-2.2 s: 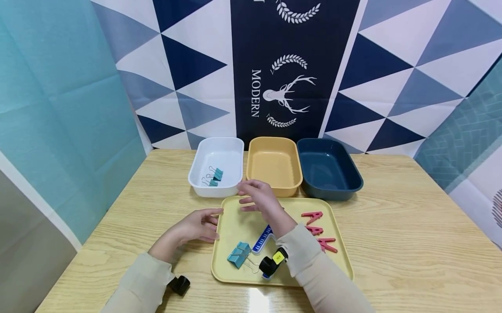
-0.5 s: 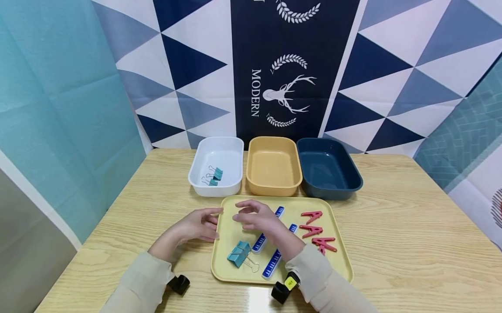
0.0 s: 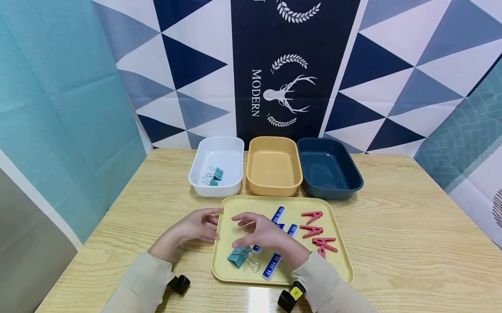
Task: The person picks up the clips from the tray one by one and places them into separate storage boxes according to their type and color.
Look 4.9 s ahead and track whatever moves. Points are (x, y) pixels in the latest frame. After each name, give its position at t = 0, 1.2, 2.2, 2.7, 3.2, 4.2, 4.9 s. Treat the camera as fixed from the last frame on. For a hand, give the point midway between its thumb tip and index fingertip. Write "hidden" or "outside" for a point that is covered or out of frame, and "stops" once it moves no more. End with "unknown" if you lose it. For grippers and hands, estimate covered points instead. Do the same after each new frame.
large teal binder clip: (239, 256) (239, 259) (239, 234) (240, 223) (238, 216) (237, 202) (238, 193)
right hand: (241, 232) (248, 255) (250, 228) (252, 219) (251, 210) (252, 196) (252, 188)

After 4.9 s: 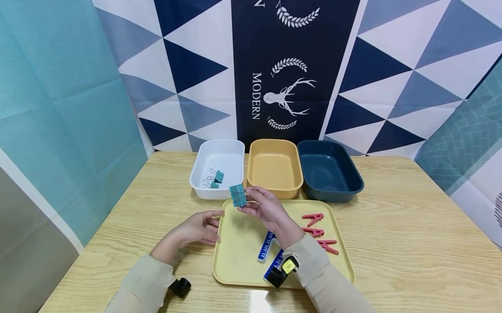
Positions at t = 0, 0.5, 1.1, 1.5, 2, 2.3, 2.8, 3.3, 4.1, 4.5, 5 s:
large teal binder clip: (238, 196) (237, 192) (237, 187) (238, 185) (236, 181) (235, 178) (232, 174) (228, 184) stops
right hand: (253, 190) (252, 187) (251, 183) (252, 181) (252, 177) (251, 174) (248, 171) (243, 167) (244, 168) (247, 171) (248, 175)

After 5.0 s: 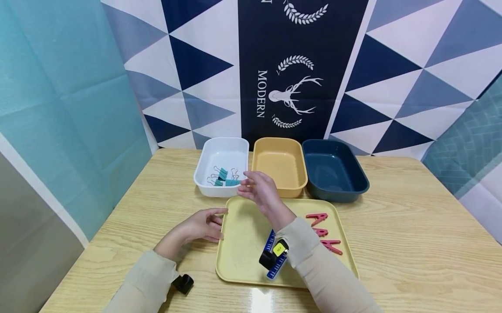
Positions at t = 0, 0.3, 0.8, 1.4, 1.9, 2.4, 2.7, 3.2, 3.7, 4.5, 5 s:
right hand: (252, 174) (252, 177) (254, 184) (258, 188) (262, 192) (266, 195) (270, 196) (274, 199) (278, 202) (280, 215) (282, 229)

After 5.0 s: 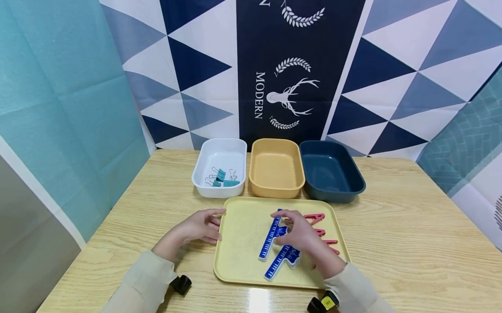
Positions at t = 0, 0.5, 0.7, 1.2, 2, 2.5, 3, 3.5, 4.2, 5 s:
wide blue plastic clip: (271, 234) (270, 234) (269, 232) (267, 223) (269, 209) (271, 200) (274, 193) (277, 184) (278, 177) (277, 170)
right hand: (280, 229) (282, 234) (281, 233) (280, 225) (284, 212) (286, 203) (289, 195) (290, 187) (289, 179) (287, 174)

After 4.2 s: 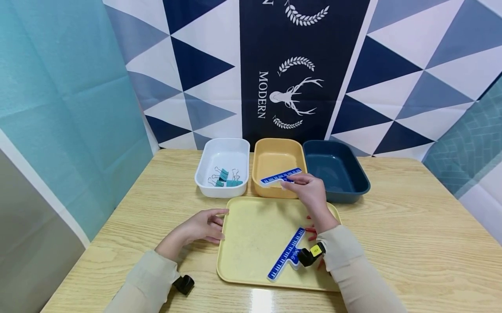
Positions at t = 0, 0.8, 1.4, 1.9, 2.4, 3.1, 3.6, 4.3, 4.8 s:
wide blue plastic clip: (281, 177) (279, 171) (278, 164) (278, 160) (278, 159) (276, 158) (279, 176) stops
right hand: (292, 180) (290, 174) (288, 168) (288, 164) (289, 163) (286, 161) (290, 157) stops

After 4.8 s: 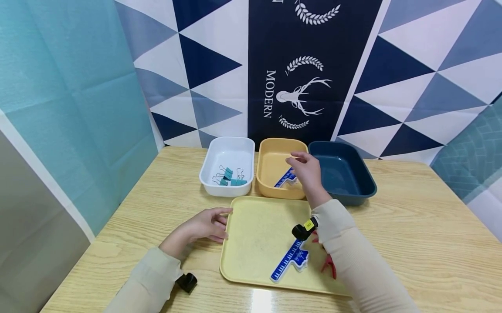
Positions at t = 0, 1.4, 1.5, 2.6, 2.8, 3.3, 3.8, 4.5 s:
right hand: (298, 157) (293, 167) (293, 168) (296, 187) (298, 189) (299, 194) (303, 201) (304, 216)

